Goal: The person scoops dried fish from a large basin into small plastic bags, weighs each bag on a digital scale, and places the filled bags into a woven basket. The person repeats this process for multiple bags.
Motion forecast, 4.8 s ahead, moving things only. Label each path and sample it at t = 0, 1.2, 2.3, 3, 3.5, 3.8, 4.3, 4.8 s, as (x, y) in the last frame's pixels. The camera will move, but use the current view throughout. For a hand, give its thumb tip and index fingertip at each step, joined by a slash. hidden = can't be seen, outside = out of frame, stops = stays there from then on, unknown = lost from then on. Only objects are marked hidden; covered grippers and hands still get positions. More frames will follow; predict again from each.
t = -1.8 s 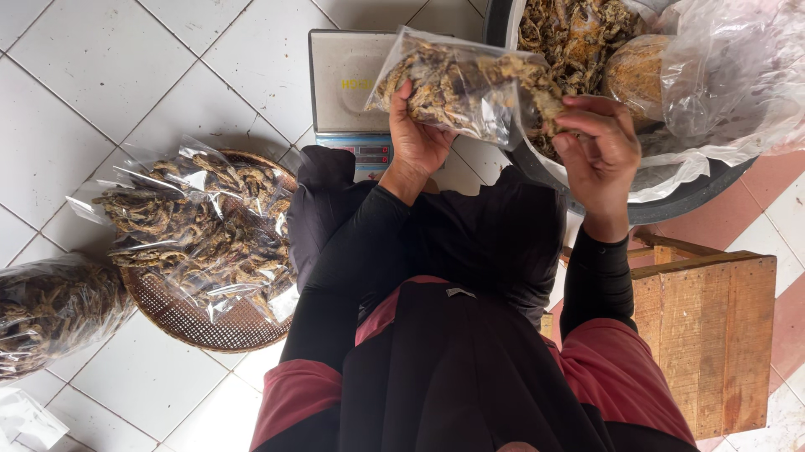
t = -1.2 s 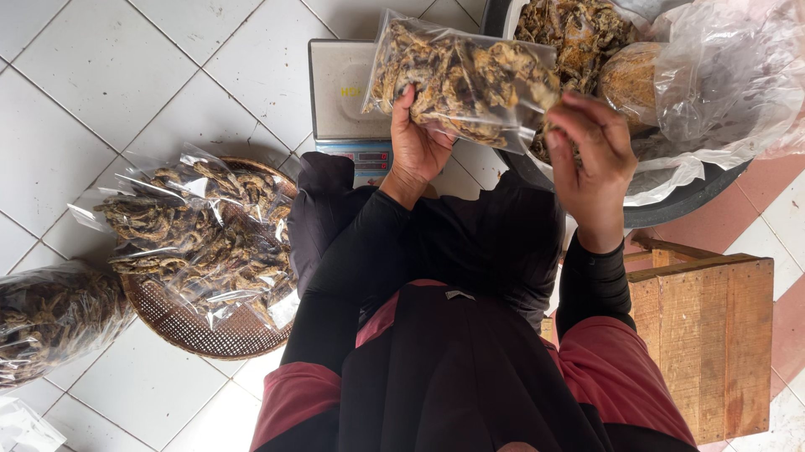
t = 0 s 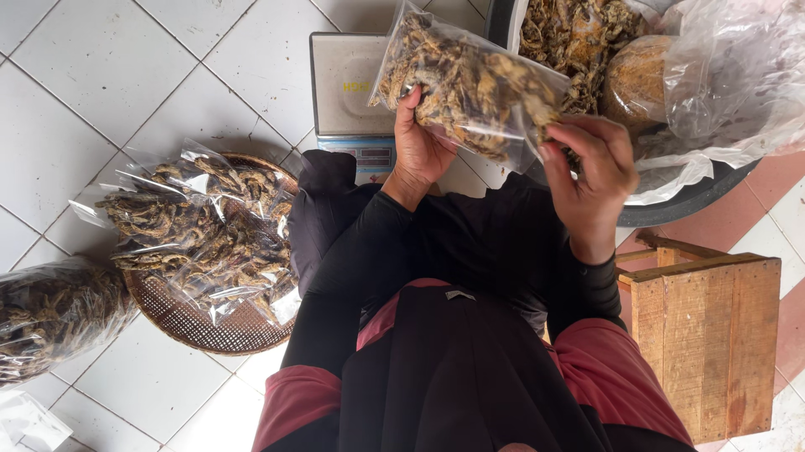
small clear bag of dried fish: (468, 88) (440, 109) (381, 79) (380, 95) (380, 95) (380, 95) (373, 84) (374, 82)
left hand: (415, 86)/(448, 76) (407, 82)/(433, 99) (362, 97)/(362, 108) (437, 195)/(431, 188) (408, 241)/(399, 223) (303, 254)/(293, 245) (293, 255)/(283, 248) (294, 252)/(285, 246)
right hand: (542, 137)/(555, 124) (499, 117)/(512, 96) (431, 69)/(433, 67) (441, 86)/(441, 74) (465, 119)/(464, 112) (447, 100)/(442, 100) (423, 103)/(424, 92) (426, 89)/(427, 85)

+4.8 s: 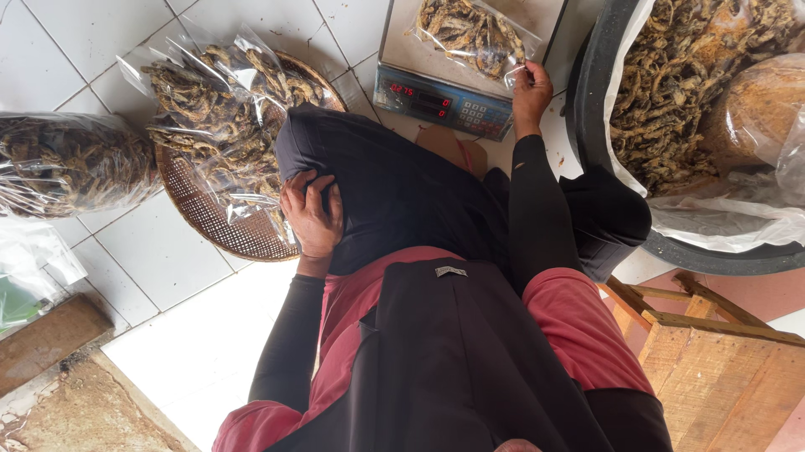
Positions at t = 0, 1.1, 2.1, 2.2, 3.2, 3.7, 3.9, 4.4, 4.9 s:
small clear bag of dried fish: (472, 34) (472, 77) (463, 44) (463, 42) (488, 144) (416, 275) (333, 299) (121, 292) (217, 270)
left hand: (335, 186)/(328, 177) (349, 191)/(341, 182) (351, 190)/(344, 179) (351, 192)/(344, 180) (418, 168)/(417, 135) (422, 177)/(412, 170) (365, 186)/(346, 183) (108, 232)/(111, 247) (200, 269)/(213, 277)
right hand: (519, 60)/(522, 56) (736, 146)/(715, 139) (501, 83)/(512, 77) (500, 78)/(504, 76) (528, 84)/(529, 87) (480, 192)/(485, 194) (441, 191)/(437, 197) (510, 179)/(511, 175) (544, 175)/(541, 171)

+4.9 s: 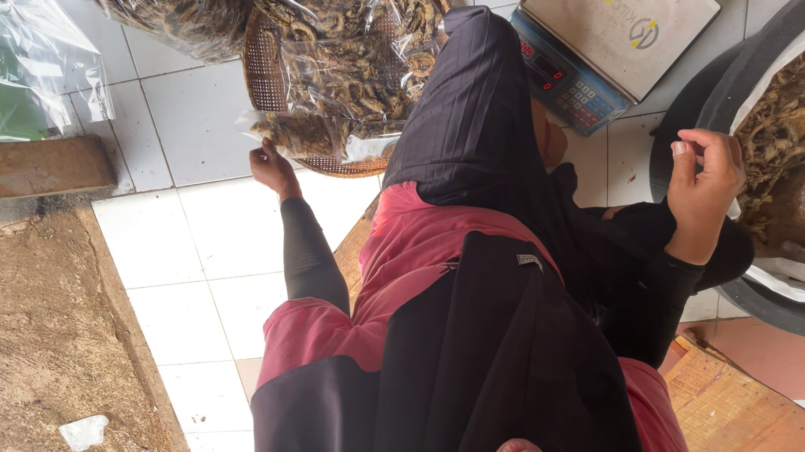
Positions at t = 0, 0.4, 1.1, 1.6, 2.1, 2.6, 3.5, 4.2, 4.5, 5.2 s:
small clear bag of dried fish: (297, 133) (303, 143) (322, 134) stops
small clear bag of dried fish: (346, 85) (346, 85) (346, 85) (365, 67) outside (743, 32) (728, 49) (656, 58) (664, 73) (663, 77)
left hand: (262, 136)/(270, 150) (258, 163)/(263, 166) (302, 84)/(268, 68) (321, 44)/(316, 48) outside (679, 27)/(709, 26) (589, 30)/(629, 48) (607, 37)/(627, 49) (598, 48)/(618, 60) (613, 54)/(626, 72)
right hand: (682, 154)/(684, 148) (671, 146)/(671, 145) (691, 156)/(688, 154) (694, 169)/(688, 169) (715, 153)/(715, 152) (745, 94)/(777, 61) (787, 90)/(791, 96) (690, 159)/(710, 132) (676, 151)/(705, 129) (663, 152)/(674, 134)

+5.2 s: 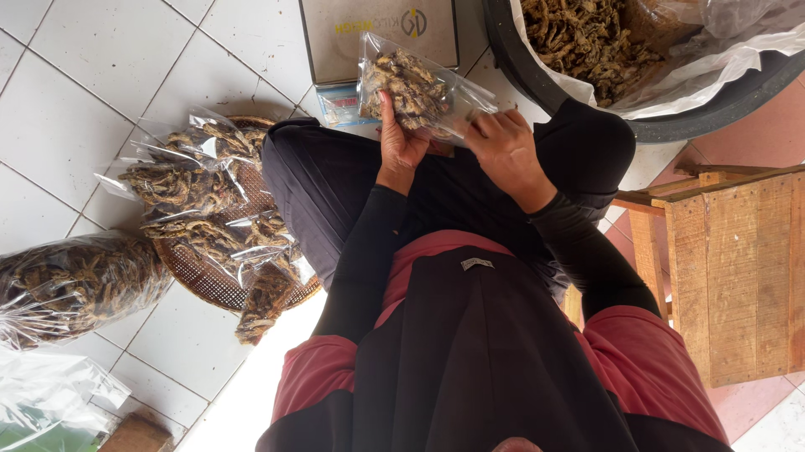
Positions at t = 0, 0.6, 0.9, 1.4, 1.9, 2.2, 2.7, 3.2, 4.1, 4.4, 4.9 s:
small clear bag of dried fish: (415, 90) (416, 88) (416, 87) (387, 48) (392, 51) (410, 54) (420, 60) (420, 73) (424, 74) (406, 73) (409, 65)
handful of dried fish: hidden hidden hidden hidden (561, 1) (590, 15) (514, 52) hidden hidden hidden hidden
left hand: (381, 93)/(410, 84) (383, 91)/(410, 80) (376, 90)/(406, 73) (341, 46)/(368, 30) (346, 47)/(372, 36) (364, 57)/(391, 40) (385, 76)/(411, 54) (384, 84)/(408, 66) (386, 80)/(412, 61) (364, 79)/(389, 59) (366, 66)/(389, 53)
right hand: (468, 132)/(459, 119) (459, 123)/(469, 98) (464, 125)/(459, 103) (555, 8)/outside (553, 23)/(568, 4) (599, 5)/(609, 5) (532, 56)/(548, 58) (484, 98)/(486, 103) (471, 90)/(473, 87) outside (589, 39)/(594, 19)

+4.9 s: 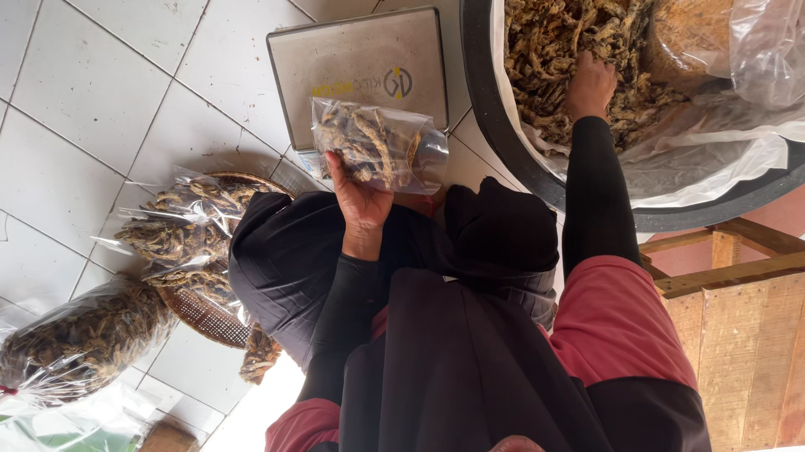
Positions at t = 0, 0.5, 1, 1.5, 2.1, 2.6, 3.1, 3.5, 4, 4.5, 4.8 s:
small clear bag of dried fish: (375, 146) (388, 145) (387, 155) (383, 175) (375, 159) (380, 144) (404, 151) (409, 190) (406, 156) (367, 106) (373, 106)
piece of dried fish: hidden (588, 119) (456, 194) (434, 185) hidden hidden hidden hidden hidden hidden hidden
piece of dried fish: hidden hidden hidden hidden hidden (573, 32) (524, 158) (444, 206) hidden hidden hidden
left hand: (327, 154)/(353, 131) (345, 164)/(370, 137) (339, 185)/(368, 151) (351, 186)/(385, 155) (328, 179)/(361, 149) (334, 154)/(364, 133) (357, 168)/(393, 143) (361, 189)/(397, 160) (355, 168)/(391, 149) (329, 120)/(350, 112) (336, 117)/(355, 113)
right hand: (578, 78)/(583, 57) (587, 127)/(625, 109) (453, 210)/(474, 193) (440, 198)/(448, 186) (665, 45)/(657, 45) (556, 67)/(563, 57) (542, 182)/(556, 180) (466, 230)/(466, 237) (478, 196)/(467, 195) (432, 139)/(442, 120) (415, 122)/(411, 113)

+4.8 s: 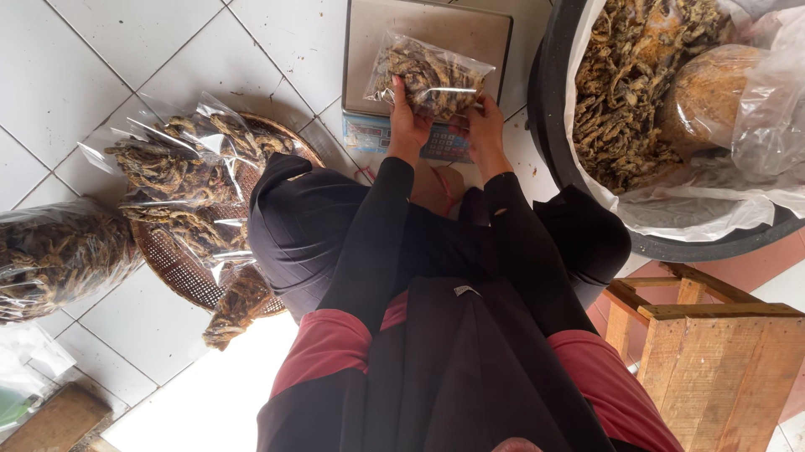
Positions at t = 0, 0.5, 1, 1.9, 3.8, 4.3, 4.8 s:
small clear bag of dried fish: (430, 78) (418, 73) (407, 77) (407, 77) hidden (130, 297) (205, 304)
left hand: (394, 77)/(407, 81) (395, 105)/(397, 116) (446, 230)/(437, 208) (432, 169)/(450, 143) unknown
right hand: (467, 103)/(466, 94) (474, 96)/(472, 86) (504, 97)/(503, 87) (563, 57)/(560, 53) (546, 93)/(544, 80) (544, 97)/(544, 86) (537, 102)/(536, 93)

